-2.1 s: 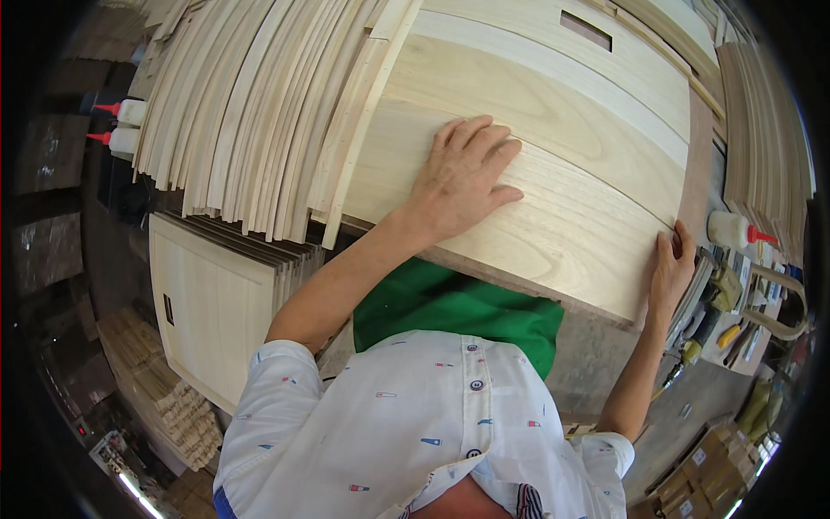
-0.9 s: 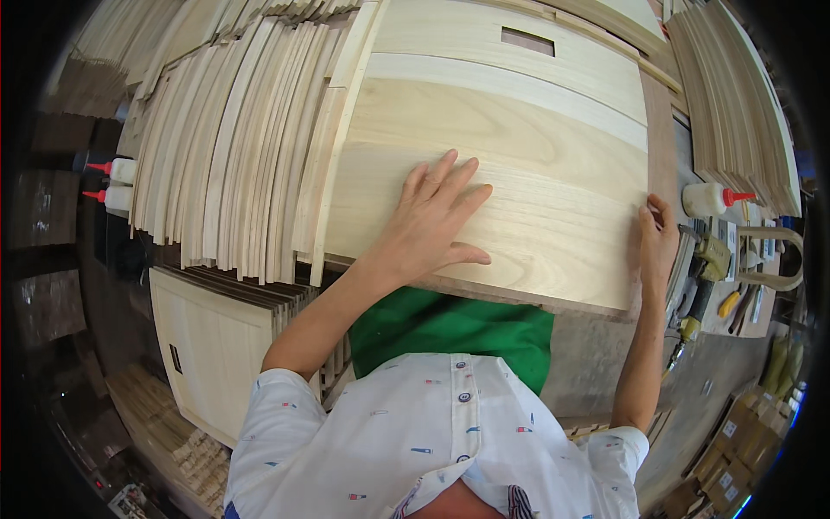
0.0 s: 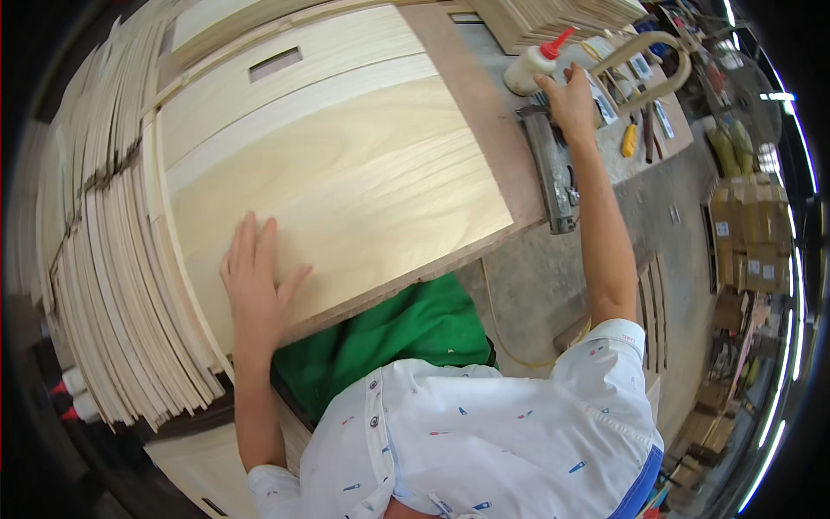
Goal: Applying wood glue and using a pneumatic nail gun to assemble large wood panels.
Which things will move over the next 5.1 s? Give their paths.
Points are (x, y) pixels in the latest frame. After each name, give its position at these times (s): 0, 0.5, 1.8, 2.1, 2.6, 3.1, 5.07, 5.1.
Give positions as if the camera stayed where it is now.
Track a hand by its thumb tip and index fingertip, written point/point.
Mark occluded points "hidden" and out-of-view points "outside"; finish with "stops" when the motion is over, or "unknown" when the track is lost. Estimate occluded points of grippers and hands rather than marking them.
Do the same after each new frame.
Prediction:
white glue bottle with red nozzle: (533, 67) (539, 60) (230, 251) (194, 254) (189, 302) (195, 305) (163, 109) (163, 107)
left hand: (301, 266)/(269, 221) (299, 243)/(254, 211) (284, 250)/(268, 233) (321, 284)/(306, 268) (315, 275)/(310, 266) (311, 276)/(311, 272) (324, 293)/(308, 278) (324, 293)/(308, 278)
right hand: (544, 74)/(573, 65) (542, 55)/(560, 47) (285, 199)/(269, 182) (221, 217)/(216, 172) (203, 289)/(194, 239) (216, 295)/(202, 250) (169, 98)/(177, 78) (168, 96)/(176, 76)

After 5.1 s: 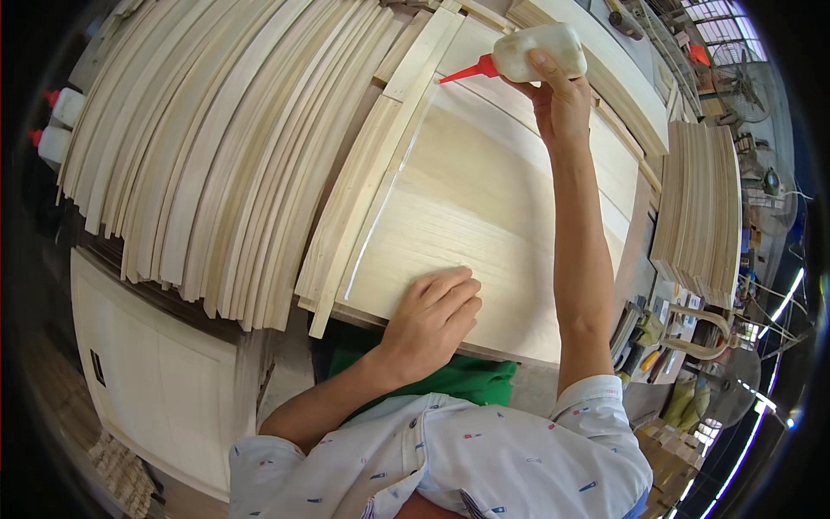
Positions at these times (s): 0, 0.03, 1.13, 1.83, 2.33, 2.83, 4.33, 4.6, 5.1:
white glue bottle with red nozzle: (532, 54) (533, 52) (538, 11) (578, 41) (635, 105) (666, 159) (665, 234) (662, 253) (656, 288)
left hand: (470, 322)/(477, 304) (469, 322)/(477, 304) (463, 325)/(476, 304) (457, 321)/(469, 304) (446, 316)/(456, 304) (437, 313)/(447, 302) (437, 298)/(447, 287) (439, 295)/(449, 282) (444, 293)/(452, 281)
right hand: (536, 51)/(536, 37) (537, 49)/(537, 35) outside (581, 30)/(586, 23) (637, 97)/(644, 91) (671, 152)/(682, 148) (671, 232)/(678, 225) (670, 251)/(677, 243) (664, 285)/(671, 274)

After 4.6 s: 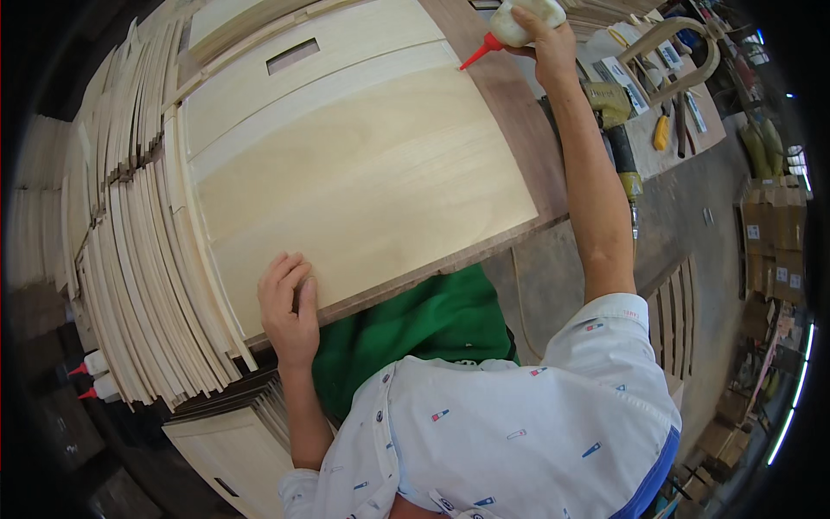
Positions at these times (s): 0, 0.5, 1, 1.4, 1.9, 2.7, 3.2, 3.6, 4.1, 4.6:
white glue bottle with red nozzle: (521, 22) (547, 58) (578, 102) (605, 156) (556, 161) (253, 291) (397, 228) (549, 189) (615, 183) (646, 151)
left hand: (307, 283)/(306, 268) (308, 279)/(304, 266) (307, 276)/(303, 264) (307, 275)/(303, 261) (240, 264)/(233, 227) (227, 246)/(227, 201) (232, 252)/(229, 201) (217, 263)/(215, 209) (220, 268)/(216, 212) (222, 267)/(216, 223)
right hand: (519, 11)/outside (546, 46)/(548, 28) (576, 93)/(576, 79) (611, 149)/(609, 132) (574, 163)/(565, 133) (254, 288)/(264, 235) (398, 230)/(407, 186) (546, 199)/(557, 163) (615, 191)/(626, 164) (668, 153)/(652, 131)

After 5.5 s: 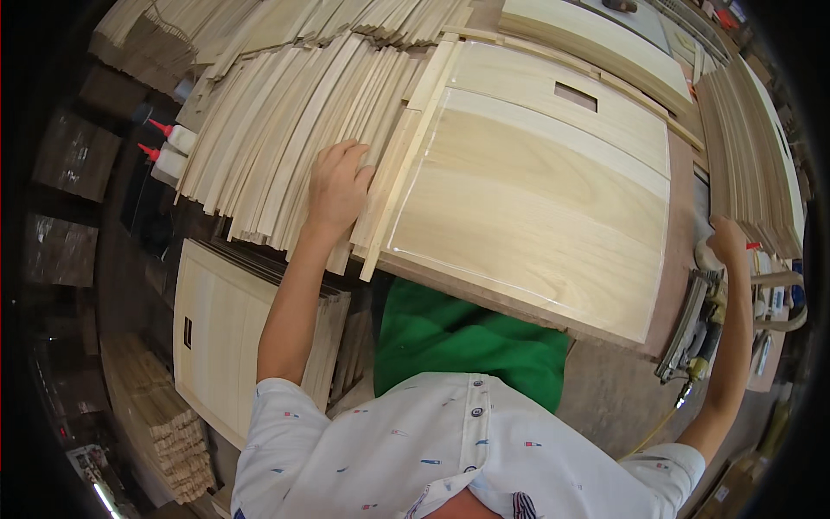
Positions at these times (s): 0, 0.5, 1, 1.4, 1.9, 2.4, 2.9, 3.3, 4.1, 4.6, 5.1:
narrow tan wood strip: hidden hidden hidden hidden (456, 13) (456, 13) outside (423, 9) (425, 137) (415, 127) (412, 138)
narrow whitish wood strip: hidden hidden outside outside (401, 11) (377, 22) (412, 49) stops
left hand: (367, 167)/(363, 148) (345, 130)/(337, 116) (395, 40)/(388, 35) (395, 30)/(392, 30) (356, 62)/(362, 65) (344, 67)/(343, 69) (465, 43)/(453, 37) (386, 40)/(384, 42) (410, 280)/(398, 231) (397, 263)/(388, 220) (394, 257)/(387, 223)
right hand: (716, 235)/(714, 222) (674, 283)/(677, 264) (652, 306)/(658, 288) (651, 307)/(658, 289) (617, 241)/(621, 222) (511, 166)/(507, 156) (591, 234)/(591, 219) (579, 218)/(576, 205) (445, 118)/(462, 103) (439, 110)/(456, 96) (538, 164)/(537, 153)

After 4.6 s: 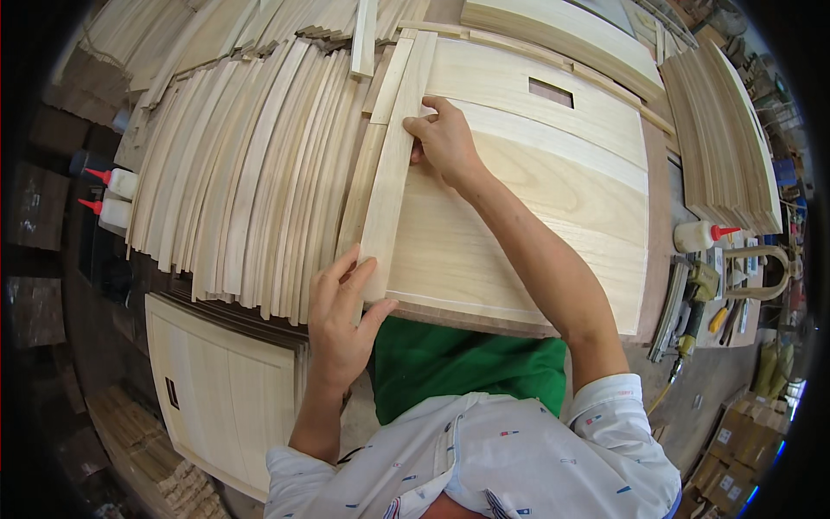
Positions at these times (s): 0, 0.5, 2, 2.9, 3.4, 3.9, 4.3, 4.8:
olive pneumatic nail gun: (696, 288) (696, 288) (719, 297) (482, 27) (514, 56) (525, 111) (539, 240) (541, 255)
narrow tan wood strip: (396, 158) (391, 170) (401, 168) (398, 159) (401, 168) (353, 212) (330, 241) (328, 231)
left hand: (386, 306)/(370, 262) (378, 295)/(366, 260) (427, 87)/(423, 72) (428, 92)/(418, 72) (431, 84)/(427, 66) (395, 99)/(391, 84) (363, 182)/(361, 166) (356, 192)/(358, 178)
right hand: (408, 122)/(422, 102) (530, 185)/(524, 168) (715, 312)/(715, 311) (469, 14)/(478, 22) (471, 7)/(473, 11) (538, 106)/(547, 103) (540, 282)/(552, 271) (536, 300)/(548, 285)

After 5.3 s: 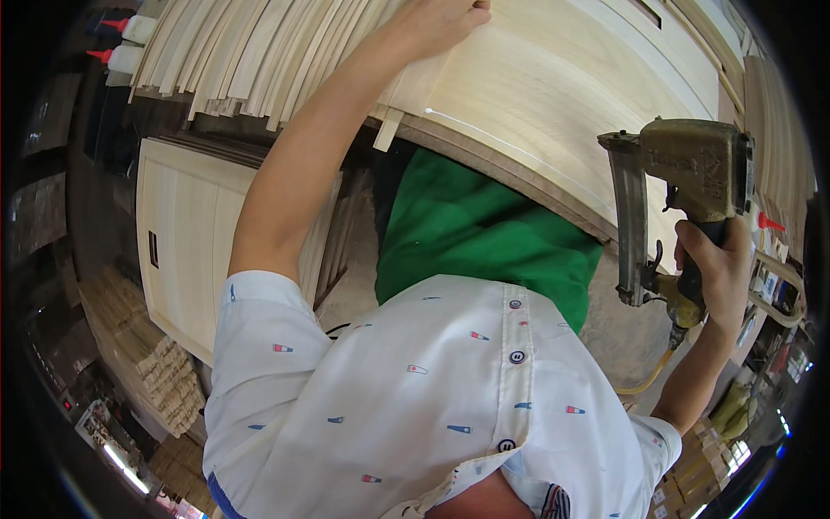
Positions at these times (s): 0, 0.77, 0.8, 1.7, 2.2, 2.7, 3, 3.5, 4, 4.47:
olive pneumatic nail gun: (687, 179) (679, 177) (680, 177) (680, 166) (675, 154) (659, 146) (693, 154) (718, 169) (710, 179) (709, 180)
narrow tan wood strip: (425, 71) (431, 73) (432, 72) (492, 90) (518, 99) (505, 100) (509, 94) (518, 42) (516, 23) (514, 25)
left hand: (484, 9)/(476, 4) (492, 9)/(483, 5) (493, 9)/(485, 5) (564, 19)/(563, 3) (590, 19)/outside (583, 23)/outside (564, 19)/outside outside outside outside
right hand: (681, 225)/(686, 214) (678, 228)/(683, 219) (677, 229)/(683, 219) (681, 237)/(686, 212) (672, 225)/(681, 203) (660, 224)/(674, 188) (689, 229)/(692, 192) (719, 227)/(718, 205) (707, 233)/(717, 194) (707, 233)/(717, 196)

